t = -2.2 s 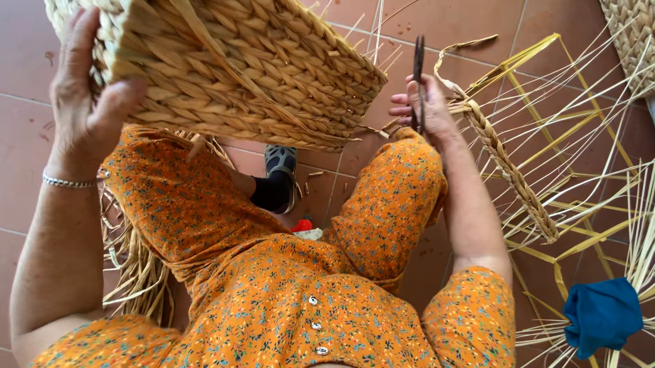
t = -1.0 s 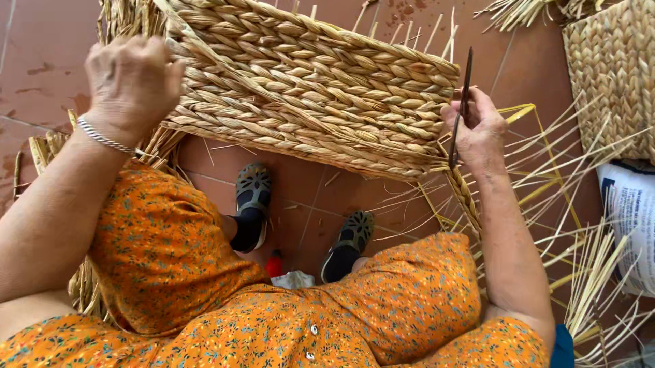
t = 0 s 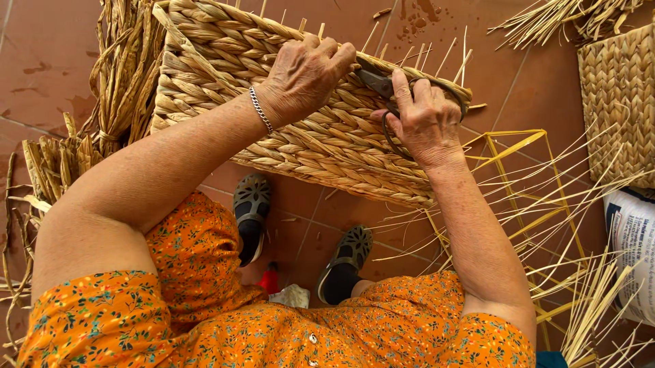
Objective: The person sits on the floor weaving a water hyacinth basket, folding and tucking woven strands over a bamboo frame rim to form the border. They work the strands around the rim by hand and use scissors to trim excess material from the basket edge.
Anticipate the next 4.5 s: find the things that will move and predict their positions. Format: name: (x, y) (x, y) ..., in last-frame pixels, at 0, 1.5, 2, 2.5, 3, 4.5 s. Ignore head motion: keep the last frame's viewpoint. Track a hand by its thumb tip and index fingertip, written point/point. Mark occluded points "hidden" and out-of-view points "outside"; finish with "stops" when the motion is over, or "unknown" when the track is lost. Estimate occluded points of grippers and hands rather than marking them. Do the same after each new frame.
woven water hyacinth basket: (305, 107) (325, 106) (324, 111) (331, 108) (330, 112) (330, 103)
dark metal scissors: (397, 92) (355, 85) (344, 72) (350, 152) (338, 147) (350, 137)
left hand: (338, 68)/(341, 56) (282, 56)/(274, 54) (293, 56)/(289, 58) (250, 104)/(255, 102) (280, 117)/(279, 113) (283, 116)/(279, 118)
right hand: (379, 117)/(398, 70) (344, 113)/(358, 63) (334, 106)/(342, 52) (343, 165)/(343, 131) (335, 171)/(336, 125) (346, 166)/(345, 117)

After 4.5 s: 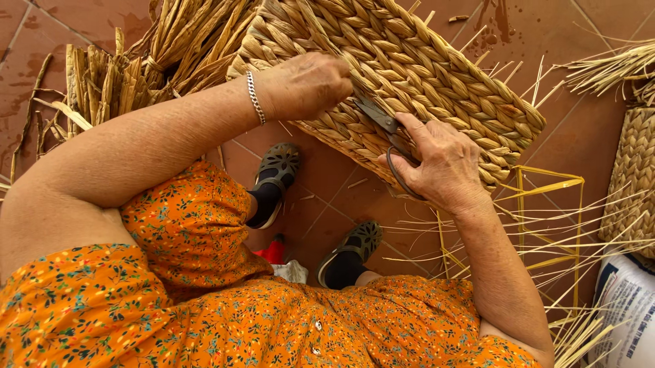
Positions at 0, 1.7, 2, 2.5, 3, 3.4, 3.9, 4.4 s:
woven water hyacinth basket: (387, 94) (382, 94) (372, 102) (349, 83) (310, 125) (316, 135) (344, 125) (391, 164)
dark metal scissors: (397, 133) (466, 143) (523, 180) (505, 181) (478, 208) (466, 214) (476, 249) (277, 206)
left hand: (333, 94)/(328, 94) (234, 8)/(245, 11) (284, 174)/(296, 161) (332, 150)/(366, 109) (268, 180)/(273, 154) (188, 53)/(167, 29) (167, 15)/outside (258, 52)/(269, 35)
right hand: (384, 160)/(399, 112) (447, 155)/(467, 125) (506, 181)/(520, 167) (498, 171)/(508, 169) (469, 203)/(471, 192) (454, 214)/(460, 195) (443, 249)/(477, 226) (284, 221)/(294, 198)

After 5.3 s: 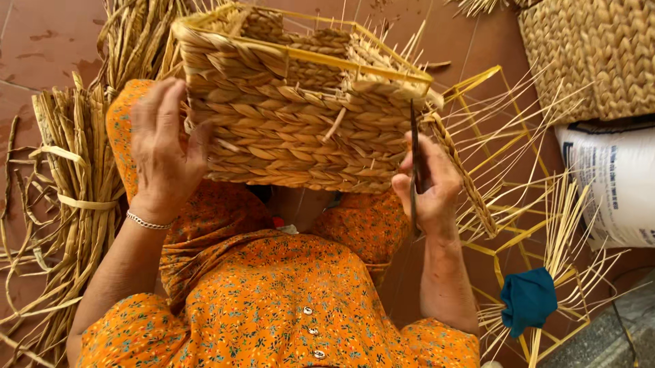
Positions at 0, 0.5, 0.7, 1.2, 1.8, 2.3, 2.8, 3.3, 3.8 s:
dark metal scissors: (414, 169) (388, 123) (383, 120) (383, 117) (380, 123) (370, 123) (401, 123) (354, 129) (374, 124)
left hand: (205, 123)/(178, 83) (332, 91)/(331, 83) (336, 90)/(331, 89) (313, 86)/(316, 79) (321, 118)/(312, 120) (316, 156)/(317, 149) (329, 123)/(332, 115) (330, 104)/(330, 103) (306, 84)/(313, 75)
right hand: (387, 176)/(409, 132) (365, 149)/(380, 108) (366, 141)/(374, 103) (363, 139)/(381, 95) (364, 144)/(366, 107) (359, 145)/(369, 102) (387, 146)/(404, 103) (340, 148)/(341, 104) (361, 149)/(377, 100)

